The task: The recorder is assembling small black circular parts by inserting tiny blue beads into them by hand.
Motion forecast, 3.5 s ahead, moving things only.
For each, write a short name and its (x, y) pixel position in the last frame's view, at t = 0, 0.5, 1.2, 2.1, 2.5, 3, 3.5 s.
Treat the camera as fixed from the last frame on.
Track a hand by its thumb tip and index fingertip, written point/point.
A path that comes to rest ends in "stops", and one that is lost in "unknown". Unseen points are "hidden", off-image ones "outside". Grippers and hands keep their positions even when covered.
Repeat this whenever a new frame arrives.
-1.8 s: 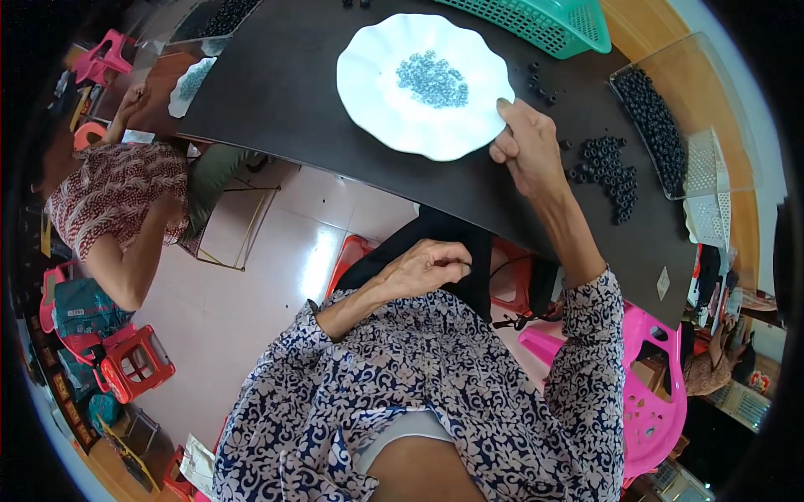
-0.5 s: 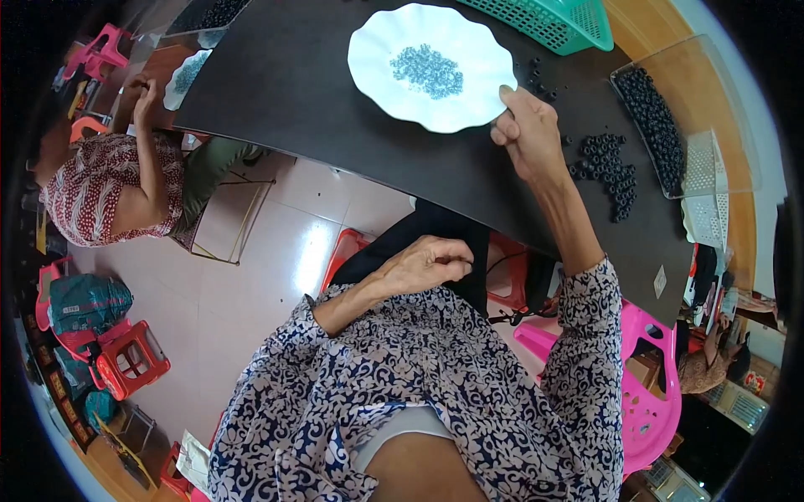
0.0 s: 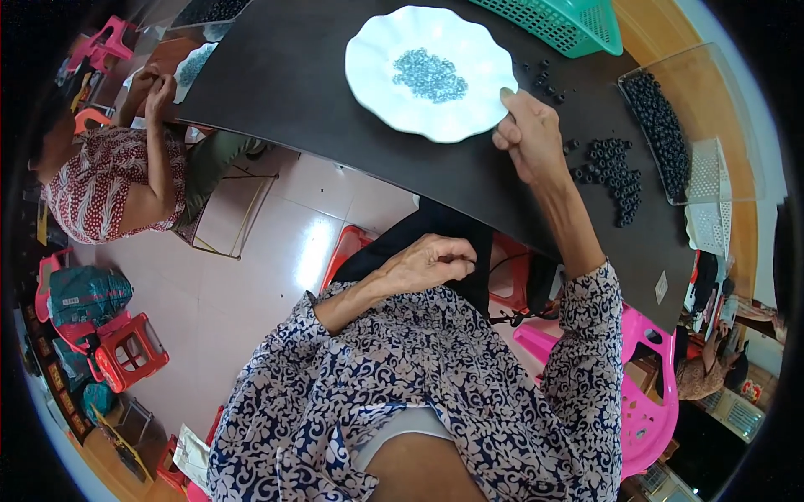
white scalloped plate of blue beads: (431, 73) (396, 56) (368, 61) (267, 153) (294, 118) (393, 66) (352, 88)
right hand: (498, 91)/(497, 107) (466, 64)/(467, 76) (443, 60)/(437, 74) (340, 119)/(343, 144) (363, 95)/(359, 114) (461, 87)/(450, 94) (425, 88)/(422, 105)

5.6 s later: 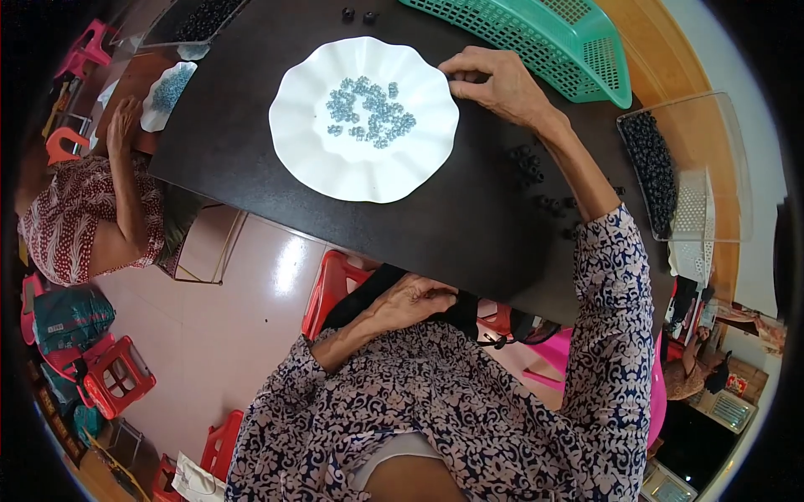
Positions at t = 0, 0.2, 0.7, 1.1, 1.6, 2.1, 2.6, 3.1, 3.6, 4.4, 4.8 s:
small black circular part: (450, 75) (474, 89) (497, 129) hidden hidden hidden hidden hidden (499, 137) stops
small black circular part: hidden hidden hidden hidden hidden hidden hidden hidden (488, 342) (494, 270) (493, 272)
tiny blue bead: hidden hidden hidden hidden hidden hidden (369, 125) (438, 180) (507, 245) (514, 240) (514, 241)
left hand: (451, 302)/(454, 292) (450, 304)/(457, 293) (459, 316)/(461, 306) (458, 313)/(461, 307) (458, 306)/(461, 300) (456, 307)/(460, 299) (453, 309)/(456, 301) (447, 324)/(454, 317) (487, 344)/(494, 343) (492, 272)/(497, 267) (494, 273)/(497, 267)
right hand: (456, 86)/(447, 71) (479, 99)/(473, 81) (506, 133)/(502, 115) (448, 109)/(436, 97) (415, 103)/(406, 93) (404, 116)/(393, 109) (396, 119)/(379, 114) (399, 135)/(396, 118) (505, 257)/(514, 250) (513, 251)/(518, 243) (514, 252)/(520, 243)

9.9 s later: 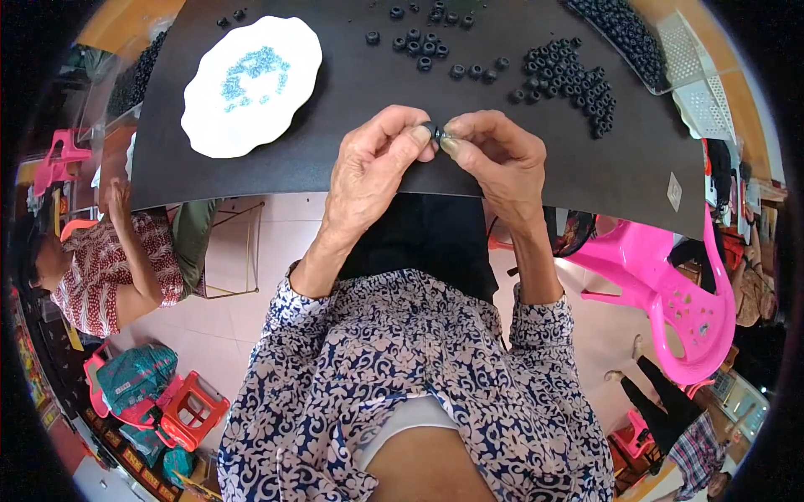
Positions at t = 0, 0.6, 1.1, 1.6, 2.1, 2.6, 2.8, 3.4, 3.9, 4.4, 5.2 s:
small black circular part: (428, 129) (414, 128) (405, 120) (404, 116) (407, 124) (411, 132) (434, 130) (440, 134) (440, 129) (439, 122) (415, 108)
tiny blue bead: (441, 137) (428, 136) (413, 122) (411, 117) (416, 125) (421, 134) (444, 131) (449, 134) (447, 128) (444, 123) (420, 110)
left hand: (423, 131)/(432, 130) (408, 130)/(418, 122) (392, 119)/(412, 112) (399, 119)/(417, 111) (424, 126)/(441, 126) (404, 129)/(423, 127) (426, 123)/(445, 123) (429, 131)/(447, 133) (433, 126)/(448, 131) (427, 118)/(447, 117) (405, 106)/(425, 107)
right hand: (450, 151)/(452, 130) (438, 144)/(435, 131) (515, 218)/(506, 216) (499, 273)/(498, 266) (485, 298)/(472, 296) (481, 281)/(487, 278) (482, 246)/(475, 238) (457, 139)/(448, 126) (457, 129)/(451, 123) (467, 124)/(455, 118) (476, 12)/(466, 4)

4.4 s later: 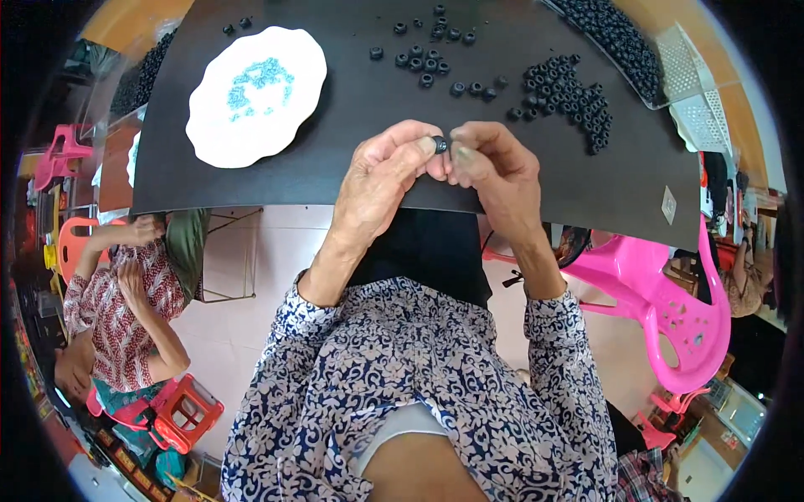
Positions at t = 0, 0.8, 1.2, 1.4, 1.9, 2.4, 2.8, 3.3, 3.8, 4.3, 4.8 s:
small black circular part: (438, 144) (415, 130) (418, 134) (420, 137) (402, 117) (418, 130) (420, 129) (421, 131) (425, 135) (426, 136) (420, 132)
tiny blue bead: (443, 146) (419, 133) (424, 136) (425, 137) (406, 118) hidden hidden hidden hidden hidden hidden
tiny black insert piece: hidden hidden (420, 24) (418, 25) (433, 86) (434, 132) (433, 133) (433, 136) (433, 142) hidden hidden
left hand: (426, 141)/(446, 139) (405, 128)/(425, 129) (409, 133)/(427, 135) (410, 134)/(428, 136) (394, 117)/(411, 113) (410, 131)/(424, 125) (412, 131)/(427, 129) (414, 133)/(426, 131) (415, 134)/(433, 131) (416, 135)/(440, 138) (408, 123)/(431, 152)
right hand: (466, 147)/(454, 139) (478, 29)/(469, 20) (432, 13)/(424, 2) (426, 28)/(419, 18) (443, 93)/(435, 78) (444, 145)/(445, 126) (442, 148)/(445, 127) (439, 152)/(443, 132) (437, 156)/(441, 136) (433, 154)/(429, 123) (422, 152)/(416, 116)

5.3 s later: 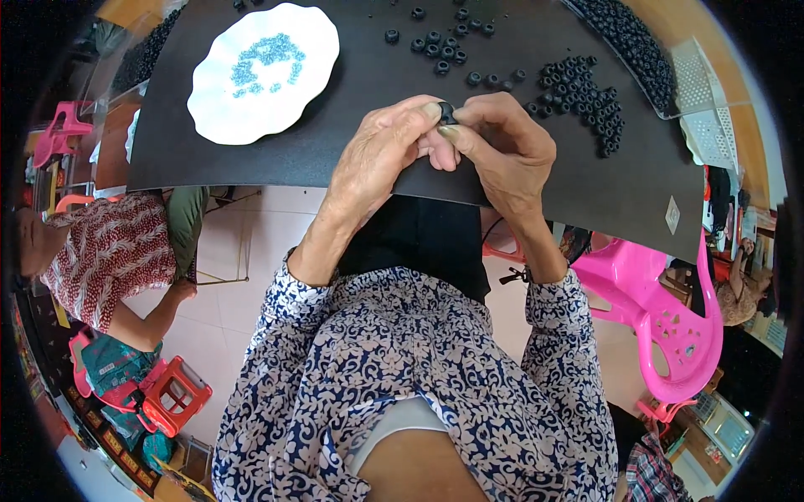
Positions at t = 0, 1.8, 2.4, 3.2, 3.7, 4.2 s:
small black circular part: (445, 113) (442, 114) (444, 102) (426, 109) (428, 115) (423, 102)
left hand: (431, 108)/(451, 124) (431, 104)/(454, 123) (428, 96)/(452, 111) (420, 103)/(440, 101) (423, 106)/(441, 108) (413, 100)/(431, 102)
right hand: (451, 134)/(456, 115) (442, 128)/(438, 104) (442, 130)/(437, 90) (430, 123)/(425, 108) (435, 131)/(428, 113) (435, 112)/(423, 95)

